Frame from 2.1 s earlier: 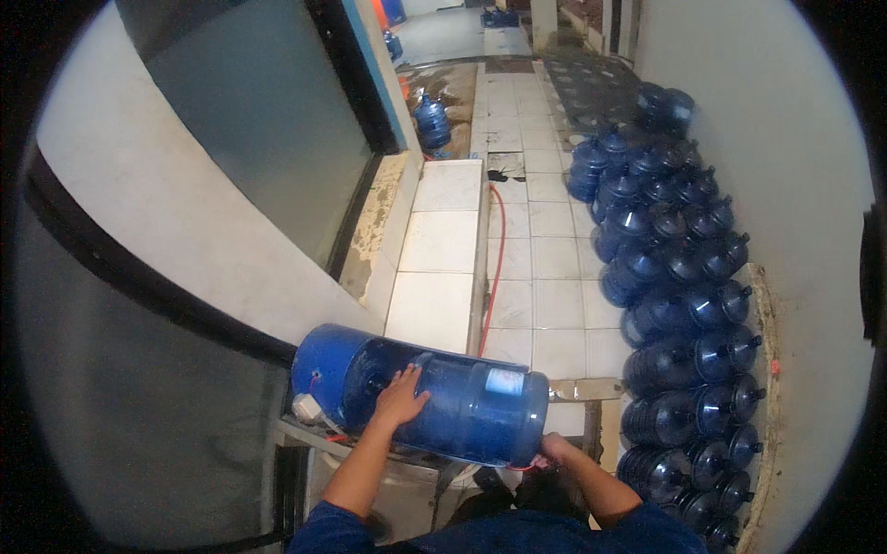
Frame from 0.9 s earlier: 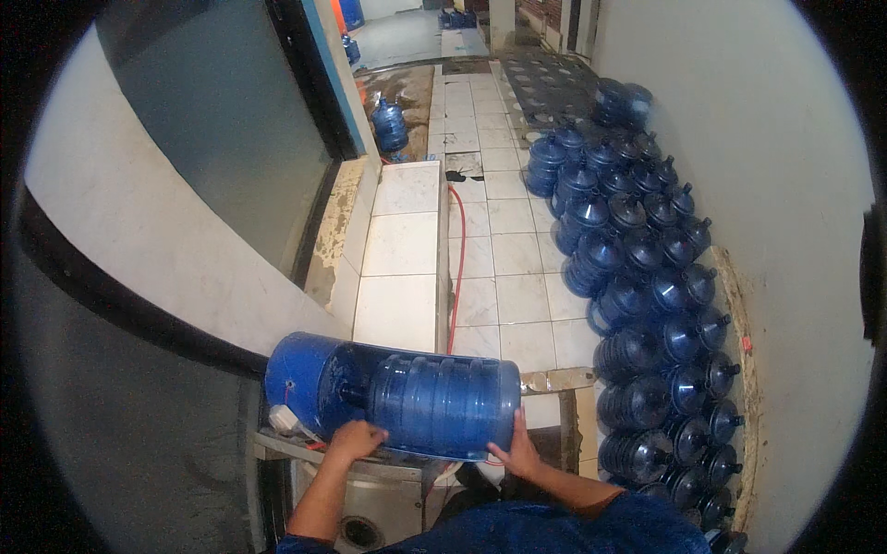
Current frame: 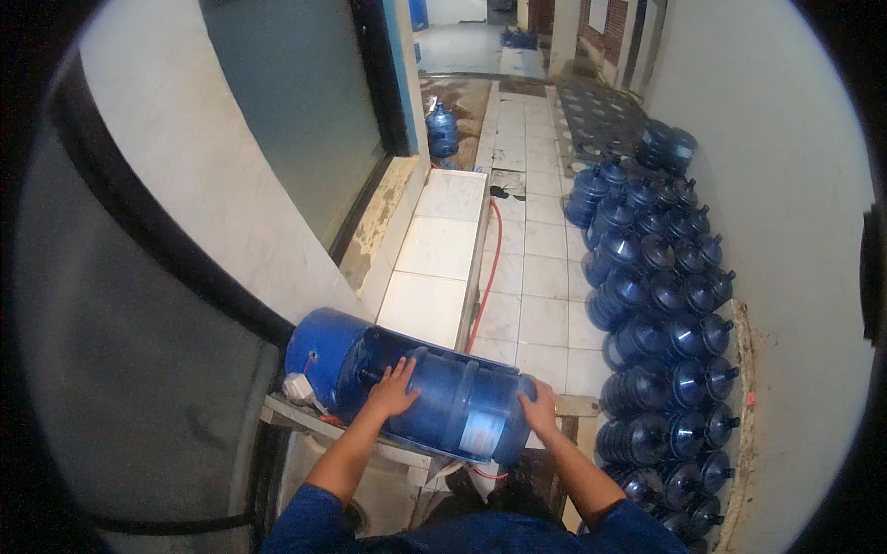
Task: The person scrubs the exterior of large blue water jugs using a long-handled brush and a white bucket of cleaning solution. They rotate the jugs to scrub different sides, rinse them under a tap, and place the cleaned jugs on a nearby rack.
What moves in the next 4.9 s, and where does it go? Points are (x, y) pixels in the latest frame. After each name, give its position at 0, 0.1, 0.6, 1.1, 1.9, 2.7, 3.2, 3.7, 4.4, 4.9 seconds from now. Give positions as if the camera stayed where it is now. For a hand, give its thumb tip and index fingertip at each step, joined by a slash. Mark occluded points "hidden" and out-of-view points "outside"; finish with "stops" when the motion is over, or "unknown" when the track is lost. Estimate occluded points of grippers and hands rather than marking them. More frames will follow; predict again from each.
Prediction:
large blue water jug: (455, 406) (454, 405) (455, 405) (457, 404) (457, 403) (465, 406) (643, 451) (678, 450) (628, 459) (579, 536)
left hand: (420, 391)/(409, 360) (425, 378)/(414, 352) (405, 411)/(394, 405) (326, 359)/(302, 360) (310, 355)/(280, 368) (438, 360)/(401, 363) (600, 431)/(572, 432) (586, 441)/(603, 439) (528, 458)/(546, 439) outside/(415, 534)
right hand: (521, 393)/(534, 382) (517, 381)/(525, 375) (507, 435)/(536, 408) (525, 399)/(545, 384) (530, 411)/(527, 428) (528, 432)/(510, 434) (690, 466)/(681, 463) (725, 477)/(748, 451) (691, 488)/(718, 446) (717, 470)/(708, 439)

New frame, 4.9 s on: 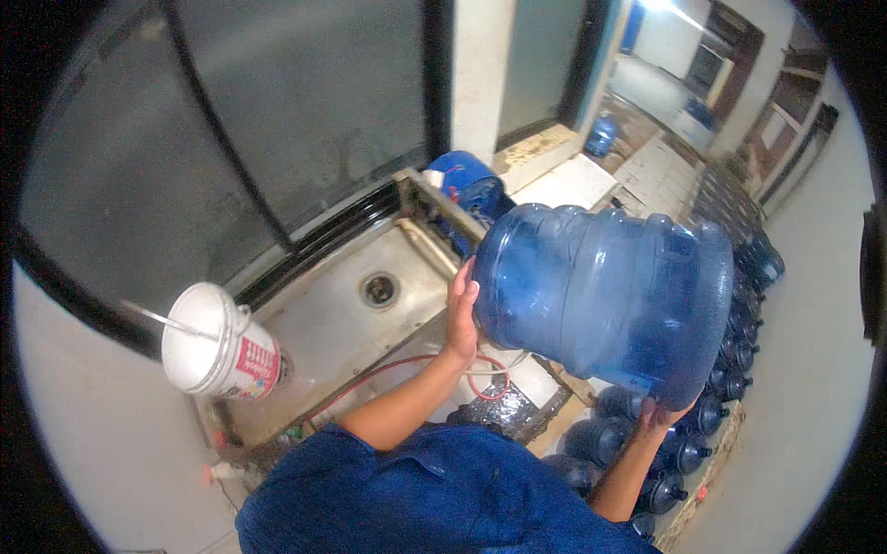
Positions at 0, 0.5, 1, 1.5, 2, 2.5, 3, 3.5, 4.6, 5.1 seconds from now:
large blue water jug: (599, 298) (438, 257) (371, 239) (362, 259) (363, 248) (360, 231) (366, 239) (353, 239) (365, 240) (366, 240)
beige water hose: (495, 366) (495, 366) (495, 366) (495, 366) (495, 366) (495, 366) (495, 366) (461, 284) (465, 241) (495, 256)
left hand: (473, 281)/(477, 260) (355, 280)/(371, 278) (342, 302)/(372, 302) (269, 274)/(271, 278) (344, 163)/(318, 182) (370, 306)/(361, 309) (344, 228)/(316, 217) (371, 236)/(338, 213) (377, 233)/(345, 211) (392, 278)/(385, 218)
right hand: (696, 376)/(695, 349) (527, 274)/(543, 247) (402, 214)/(410, 182) (415, 177)/(419, 177) (459, 218)/(455, 226) (463, 219)/(463, 234) (459, 204)/(465, 199) (418, 234)/(421, 227) (446, 241)/(442, 228) (474, 258)/(468, 250)

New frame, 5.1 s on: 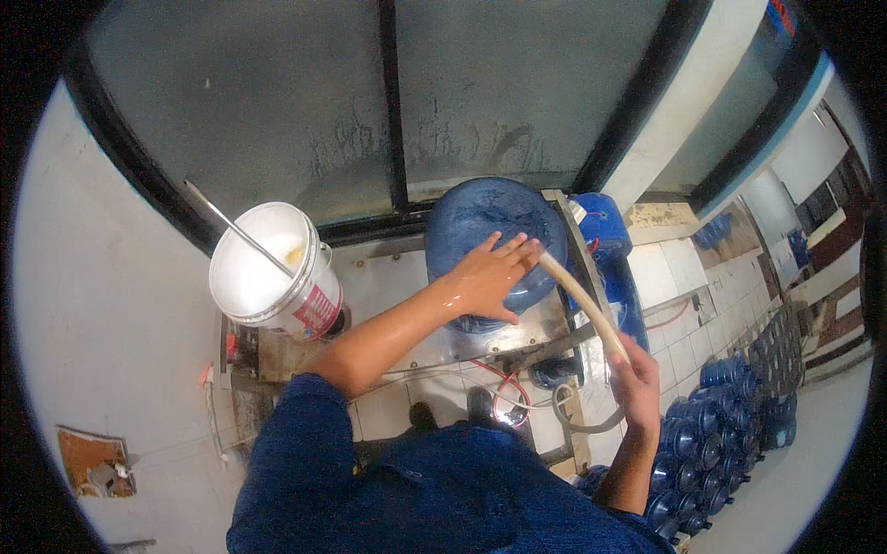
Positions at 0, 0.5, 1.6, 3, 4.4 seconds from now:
beige water hose: (604, 330) (597, 328) (505, 305) (549, 309) (523, 302)
left hand: (512, 312)/(535, 249) (486, 304)/(501, 249) (523, 254)/(522, 197) (492, 240)/(468, 201) (424, 230)/(434, 221)
right hand: (613, 353)/(606, 335) (601, 344)/(592, 329) (466, 222)/(462, 179) (498, 229)/(499, 207) (466, 250)/(456, 230)

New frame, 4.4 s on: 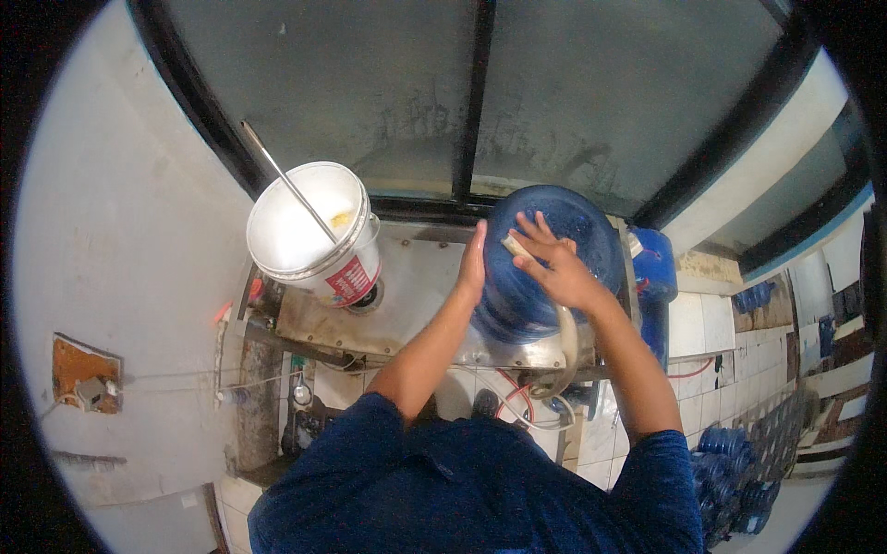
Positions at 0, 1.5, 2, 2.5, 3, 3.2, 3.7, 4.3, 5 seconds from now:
large blue water jug: (546, 263) (548, 263) (548, 261) (546, 262) (547, 263) (548, 264) (548, 268) (553, 281) (547, 264)
beige water hose: (568, 337) (563, 331) (560, 331) (551, 329) (552, 329) (549, 327) (550, 324) (553, 322) (556, 319)
left hand: (481, 228)/(492, 220) (473, 255)/(489, 249) (479, 223)/(500, 224) (484, 245)/(504, 250) (493, 237)/(510, 245) (481, 265)/(487, 256) (472, 282)/(482, 275) (486, 270)/(494, 265) (479, 277)/(490, 274)

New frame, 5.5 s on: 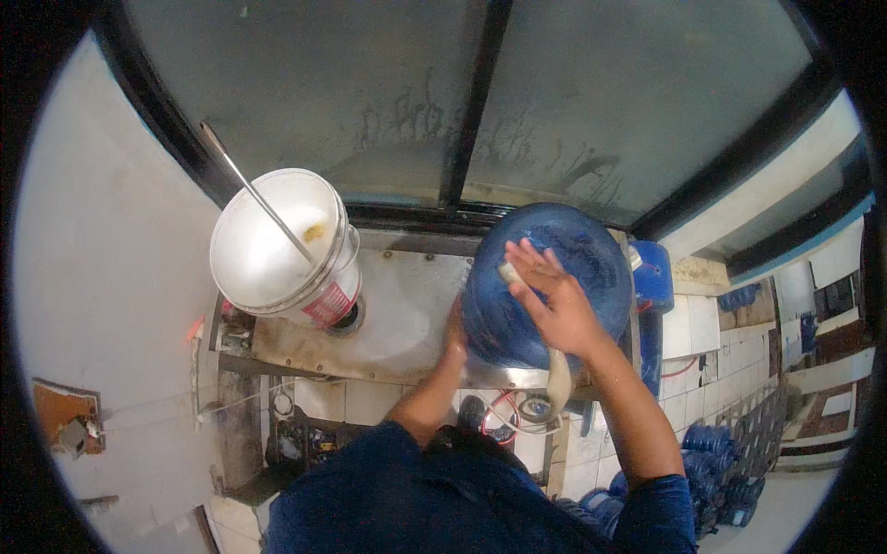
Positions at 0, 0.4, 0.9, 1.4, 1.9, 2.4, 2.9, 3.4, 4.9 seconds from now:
beige water hose: (559, 367) (571, 368) (580, 369) (566, 369) (567, 370) (563, 363) (562, 365) (565, 369) (578, 368)
left hand: (462, 298)/(477, 295) (472, 275)/(490, 275) (460, 300)/(473, 284) (471, 257)/(489, 237) (496, 241)/(508, 219) (468, 279)/(477, 262) (489, 241)/(505, 243) (481, 258)/(500, 258) (458, 325)/(467, 316)
right hand: (514, 293)/(505, 262) (525, 304)/(510, 273) (531, 301)/(519, 269) (519, 299)/(508, 266) (521, 293)/(524, 244) (521, 289)/(524, 239) (523, 293)/(523, 244) (526, 297)/(525, 247) (518, 306)/(504, 264)

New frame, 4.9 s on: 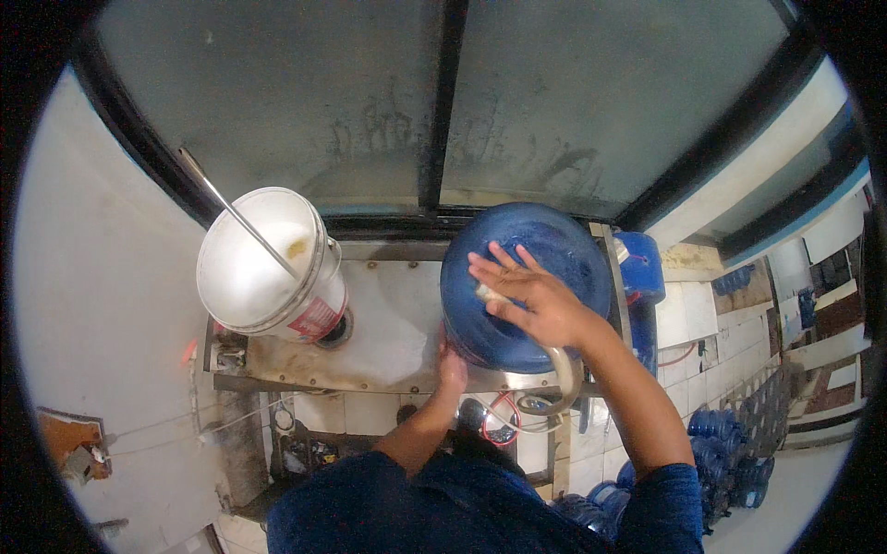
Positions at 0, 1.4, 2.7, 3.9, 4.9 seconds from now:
beige water hose: (561, 367) (558, 363) (560, 366) (549, 361) (531, 369)
left hand: (445, 330)/(454, 320) (453, 266)/(474, 271) (446, 293)/(463, 285) (462, 270)/(461, 240) (456, 271)/(471, 264)
right hand: (495, 309)/(478, 268) (503, 297)/(489, 260) (498, 307)/(481, 270) (492, 290)/(485, 243) (488, 299)/(479, 253)

